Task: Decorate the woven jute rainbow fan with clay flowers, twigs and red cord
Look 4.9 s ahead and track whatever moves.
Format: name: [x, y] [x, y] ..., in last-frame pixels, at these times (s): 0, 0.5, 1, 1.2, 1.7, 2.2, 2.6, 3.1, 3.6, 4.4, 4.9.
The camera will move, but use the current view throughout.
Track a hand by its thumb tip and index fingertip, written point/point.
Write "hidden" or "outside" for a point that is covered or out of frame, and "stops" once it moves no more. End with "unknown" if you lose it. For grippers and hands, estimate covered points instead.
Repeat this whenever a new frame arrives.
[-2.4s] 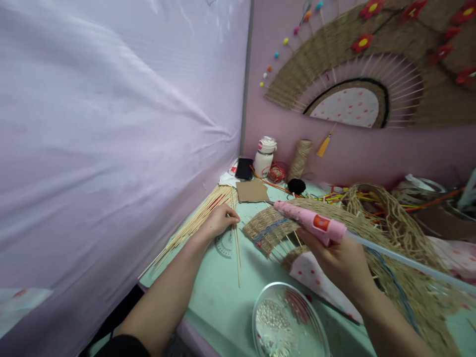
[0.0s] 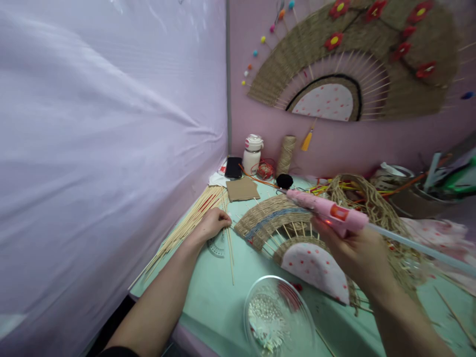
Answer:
pink hot glue gun: [333, 213] [402, 275] outside outside stops
left hand: [230, 223]/[231, 225] [233, 221]/[231, 225] [237, 221]/[232, 226] [236, 221]/[232, 225] [233, 222]/[231, 226] [233, 222]/[230, 226] [233, 221]/[229, 227] [232, 222]/[229, 227] [232, 220]/[229, 224] [232, 221]/[229, 224] [227, 203]/[226, 202]

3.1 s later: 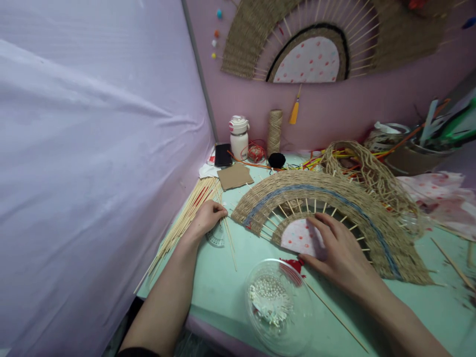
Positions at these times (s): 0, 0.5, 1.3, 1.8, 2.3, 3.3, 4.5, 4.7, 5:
woven jute fan with blue stripe and red tassel: [312, 208] [312, 208] [312, 208] [313, 209] [316, 207] hidden [290, 130] [288, 144] [284, 150]
left hand: [228, 212]/[225, 217] [227, 210]/[225, 214] [227, 211]/[224, 215] [217, 194]/[218, 193] [218, 194]/[219, 193] [283, 177]/[278, 165] [266, 181]/[272, 168] [265, 193]/[269, 183] [267, 201]/[267, 188]

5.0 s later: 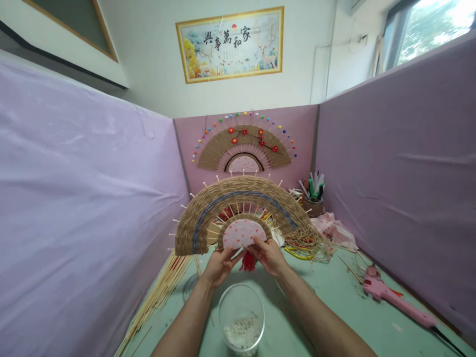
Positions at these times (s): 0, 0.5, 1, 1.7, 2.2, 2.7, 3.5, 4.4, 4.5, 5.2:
woven jute fan with blue stripe and red tassel: [240, 210] [225, 209] [225, 212] [232, 213] [232, 214] [233, 217] [234, 213] [236, 215] [237, 214] [197, 210]
left hand: [232, 244]/[232, 236] [221, 240]/[220, 235] [222, 242]/[220, 235] [228, 247]/[228, 239] [229, 248]/[229, 239] [231, 249]/[231, 240] [226, 245]/[226, 240] [229, 247]/[229, 241] [229, 247]/[229, 241] [206, 235]/[206, 234]
right hand: [253, 235]/[253, 232] [239, 236]/[241, 236] [250, 179]/[246, 173] [240, 177]/[236, 176] [239, 178]/[234, 171] [231, 178]/[229, 183] [281, 175]/[277, 177] [286, 185]/[284, 191] [285, 189]/[285, 195] [256, 243]/[255, 245]

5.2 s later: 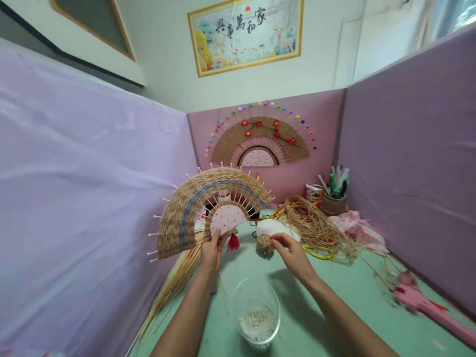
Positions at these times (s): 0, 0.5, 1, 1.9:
woven jute fan with blue stripe and red tassel: [212, 203] [171, 146] [163, 135] [190, 133]
left hand: [220, 227]/[220, 226] [184, 167]/[182, 168] [177, 153]/[176, 153] [198, 152]/[196, 151]
right hand: [271, 238]/[270, 240] [275, 250]/[273, 252] [273, 253]/[272, 258] [272, 254]/[272, 259]

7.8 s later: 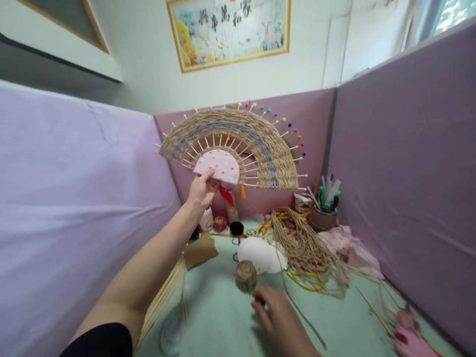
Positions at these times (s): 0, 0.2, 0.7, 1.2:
woven jute fan with blue stripe and red tassel: [227, 147] [226, 180] [215, 211] [226, 238]
left hand: [215, 170]/[211, 165] [212, 205]/[207, 199] [207, 244]/[200, 231] [217, 270]/[210, 260]
right hand: [257, 304]/[252, 302] [267, 288]/[262, 272] unknown

